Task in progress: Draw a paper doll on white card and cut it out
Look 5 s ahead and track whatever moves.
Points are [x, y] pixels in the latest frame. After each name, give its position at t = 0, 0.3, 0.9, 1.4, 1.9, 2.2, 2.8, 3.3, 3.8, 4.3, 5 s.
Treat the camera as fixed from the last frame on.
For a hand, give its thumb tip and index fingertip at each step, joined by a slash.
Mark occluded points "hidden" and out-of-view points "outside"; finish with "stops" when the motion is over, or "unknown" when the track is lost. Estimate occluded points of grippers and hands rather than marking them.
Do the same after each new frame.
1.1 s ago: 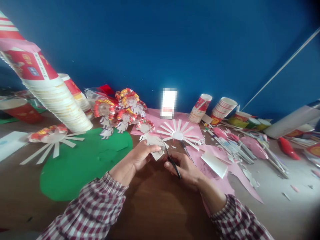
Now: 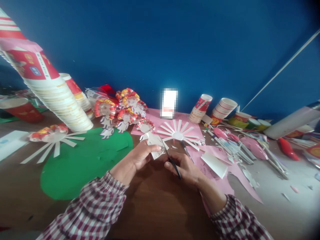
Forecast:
white card paper doll: [155, 143] [159, 139] [159, 137] [158, 137] [158, 137] [158, 137] [159, 138] stops
left hand: [164, 148]/[163, 143] [161, 137]/[163, 139] [167, 145]/[164, 143] [167, 146]/[164, 142] [166, 148]/[165, 144] [167, 148]/[165, 144] [165, 150]/[165, 144] stops
right hand: [164, 166]/[166, 167] [166, 158]/[166, 160] [164, 161]/[161, 157] [163, 164]/[164, 162] [164, 163]/[165, 162] [165, 164]/[164, 163] [165, 167]/[166, 167] stops

